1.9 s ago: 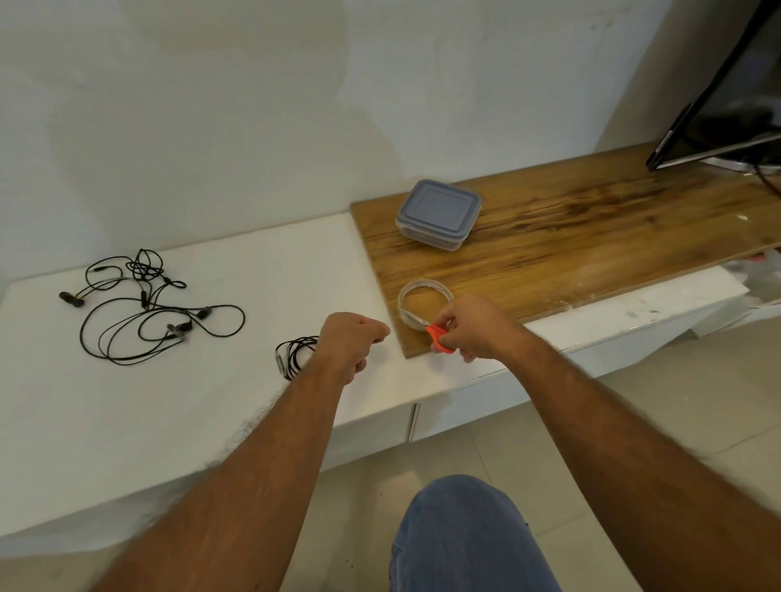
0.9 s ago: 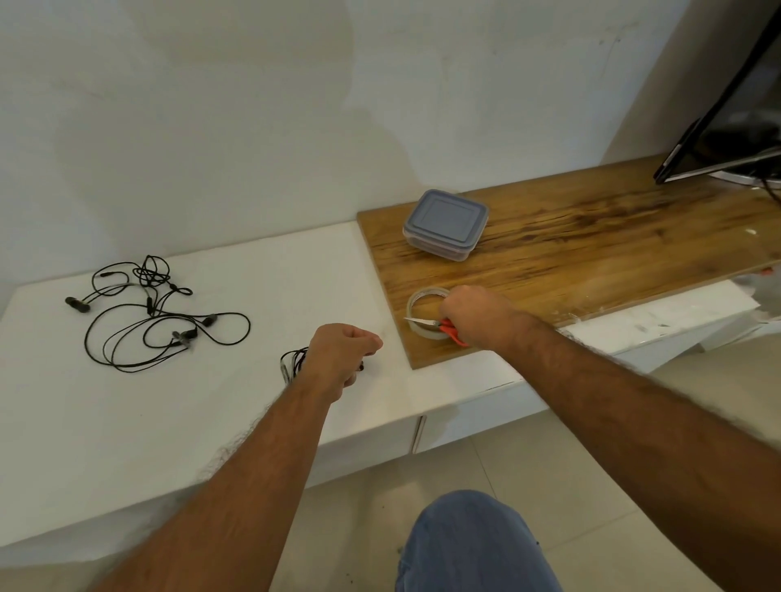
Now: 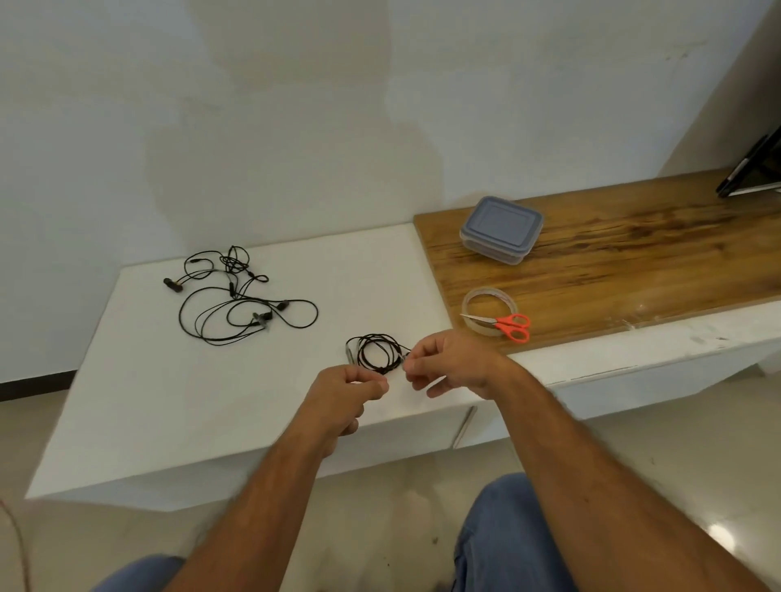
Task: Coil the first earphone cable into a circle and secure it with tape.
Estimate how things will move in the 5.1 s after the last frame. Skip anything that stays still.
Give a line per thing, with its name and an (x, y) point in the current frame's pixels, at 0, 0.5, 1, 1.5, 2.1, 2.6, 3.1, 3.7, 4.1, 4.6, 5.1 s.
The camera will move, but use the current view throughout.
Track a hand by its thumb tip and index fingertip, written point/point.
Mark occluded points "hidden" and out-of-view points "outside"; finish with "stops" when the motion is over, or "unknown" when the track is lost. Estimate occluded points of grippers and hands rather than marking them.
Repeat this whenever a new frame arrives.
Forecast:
black wired earphones: (377, 353) (377, 353) (377, 353) (382, 352) (385, 350) (384, 353) (385, 353) (380, 351) (371, 347) (352, 390) hidden
left hand: (383, 386)/(384, 383) (359, 372)/(367, 374) (370, 336)/(382, 316) (377, 340)/(380, 329) (388, 330)/(383, 328) (386, 333)/(383, 330) (377, 334)/(378, 339) (373, 333)/(374, 338) (371, 307)/(379, 338) (360, 323)/(355, 350) (292, 272)/(305, 338)
right hand: (404, 366)/(406, 371) (392, 364)/(393, 369) (448, 312)/(443, 313) (405, 318)/(402, 325) (403, 323)/(401, 329) (419, 305)/(415, 310) (393, 340)/(398, 322) (387, 339)/(395, 320) (378, 324)/(388, 313) (370, 335)/(386, 300) unknown

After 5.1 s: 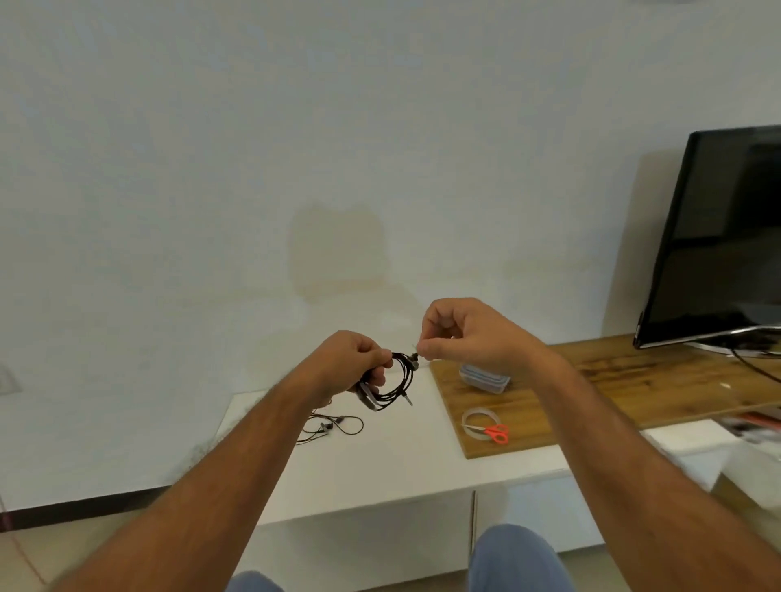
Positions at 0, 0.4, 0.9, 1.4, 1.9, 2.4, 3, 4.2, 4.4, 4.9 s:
black wired earphones: (387, 380) (388, 333) (391, 289) (397, 289) (400, 296) (398, 310) (392, 323) (410, 304) (415, 302) (416, 307)
left hand: (387, 353)/(389, 369) (393, 292)/(391, 314) (402, 227)/(397, 264) (400, 223)/(398, 261) (395, 239)/(411, 263) (386, 254)/(408, 258) (393, 261)/(411, 265) (427, 252)/(407, 260) (429, 242)/(417, 245) (435, 243)/(426, 253)
right hand: (418, 347)/(428, 345) (425, 324)/(440, 318) (419, 256)/(439, 252) (418, 238)/(430, 235) (411, 235)/(432, 241) (399, 260)/(421, 244) (397, 270)/(421, 252) (416, 256)/(420, 272) (422, 256)/(419, 278) (415, 264)/(402, 292)

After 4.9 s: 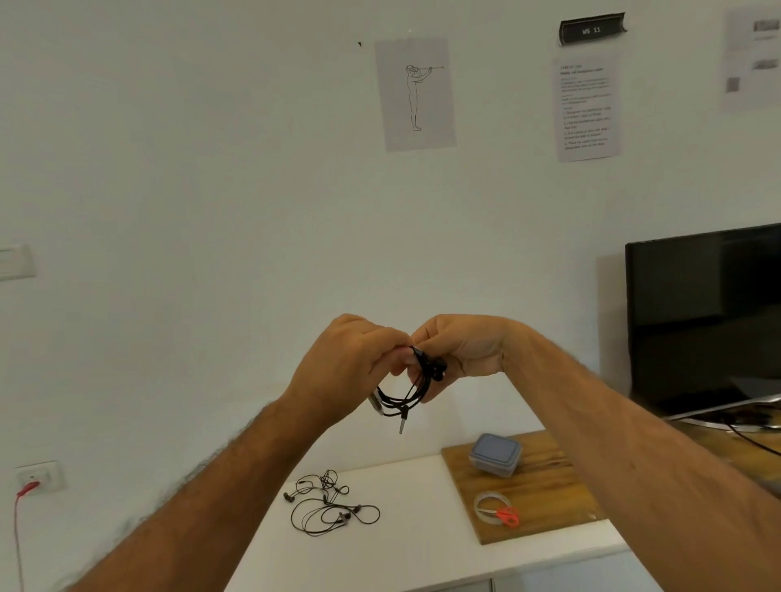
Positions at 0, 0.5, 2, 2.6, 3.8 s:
black wired earphones: (406, 382) (392, 376) (374, 377) (379, 392) (418, 519)
left hand: (411, 346)/(409, 351) (392, 336)/(397, 338) (374, 346)/(386, 347) (377, 360)/(390, 352) (407, 521)/(407, 521)
right hand: (406, 357)/(399, 374) (402, 340)/(397, 360) (388, 340)/(378, 362) (385, 364)/(387, 370) (425, 504)/(424, 510)

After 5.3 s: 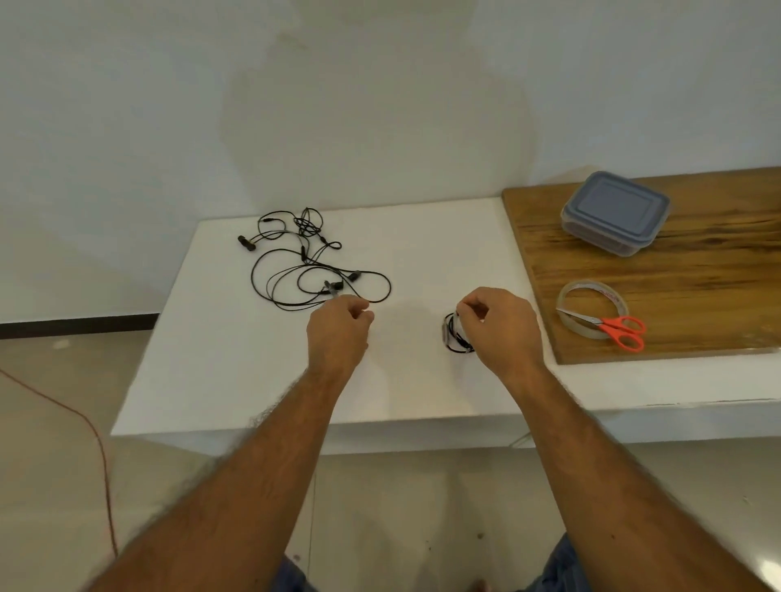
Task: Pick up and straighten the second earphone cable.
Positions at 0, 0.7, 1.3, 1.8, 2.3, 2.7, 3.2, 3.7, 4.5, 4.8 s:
black wired earphones: (315, 281) (312, 283) (342, 326) hidden hidden hidden hidden hidden hidden hidden
left hand: (366, 310)/(364, 301) (296, 309)/(303, 309) (306, 330)/(314, 330) unknown
right hand: (466, 304)/(461, 311) (367, 304)/(366, 283) (365, 309)/(358, 314) unknown

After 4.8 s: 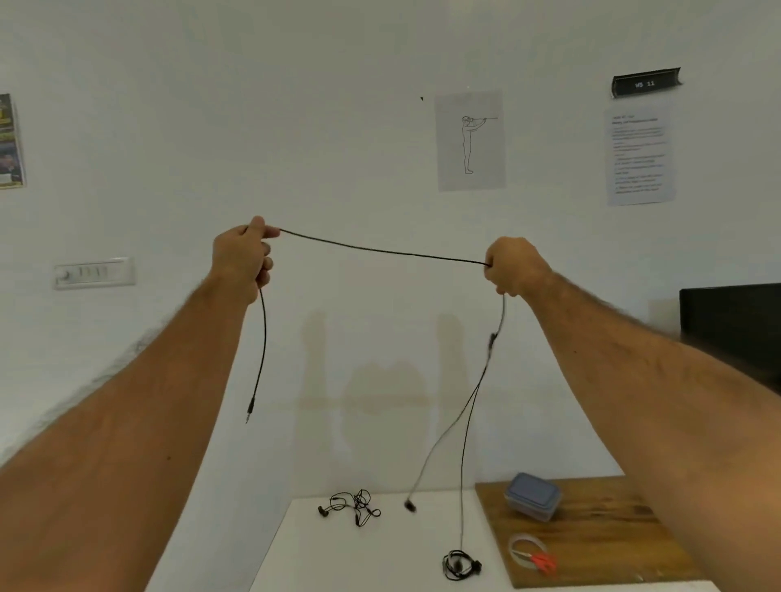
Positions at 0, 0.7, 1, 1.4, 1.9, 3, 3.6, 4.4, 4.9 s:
black wired earphones: (470, 261) (426, 332) (430, 305) (430, 369) (449, 319) (460, 309) (466, 327) (434, 363) (439, 375)
left hand: (259, 218)/(279, 234) (382, 280)/(383, 289) (369, 280)/(369, 296) (386, 245)/(393, 269) (413, 255)/(415, 276) (391, 266)/(408, 286) (390, 284)/(407, 302) (407, 246)/(427, 256) (380, 264)/(396, 266)
right hand: (501, 274)/(497, 279) (431, 280)/(431, 284) (448, 298)/(452, 301) (462, 364)/(445, 364) (408, 269)/(413, 274) (425, 242)/(425, 249) (415, 269)/(415, 277) (394, 300)/(395, 318) (389, 314)/(382, 330)

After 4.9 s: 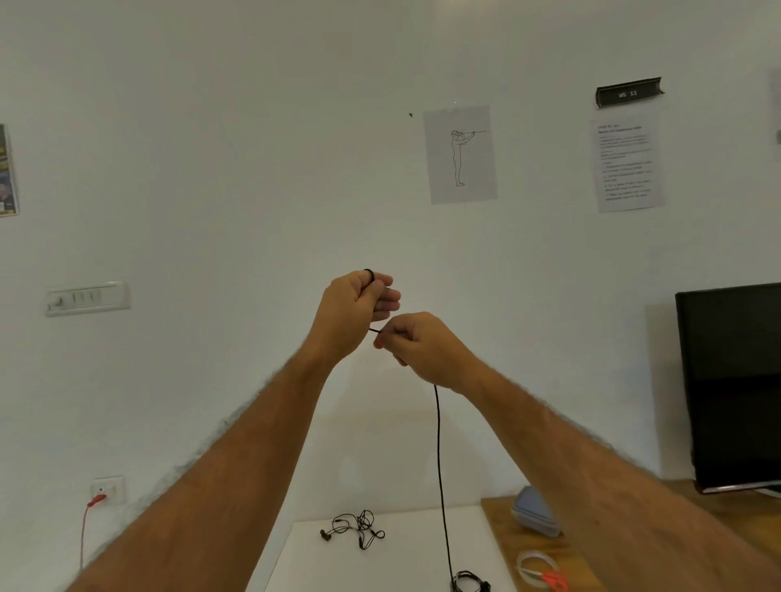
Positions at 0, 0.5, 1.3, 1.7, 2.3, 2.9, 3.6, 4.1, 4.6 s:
black wired earphones: (437, 393) (453, 368) (430, 396) (394, 370) (429, 354) (413, 344) (399, 362) (408, 364) (411, 409)
left hand: (373, 282)/(389, 284) (390, 306)/(399, 333) (404, 306)/(418, 318) (379, 289)/(404, 297) (393, 318)/(410, 344) (405, 320)/(438, 347) (400, 312)/(427, 314) (392, 341)/(412, 349) (408, 388)/(439, 403)
right hand: (384, 333)/(377, 350) (406, 310)/(402, 314) (402, 339)/(395, 353) (395, 378)/(382, 386) (407, 340)/(410, 350) (425, 310)/(422, 313) (403, 407)/(387, 415) (415, 363)/(417, 374) (418, 369)/(415, 371)

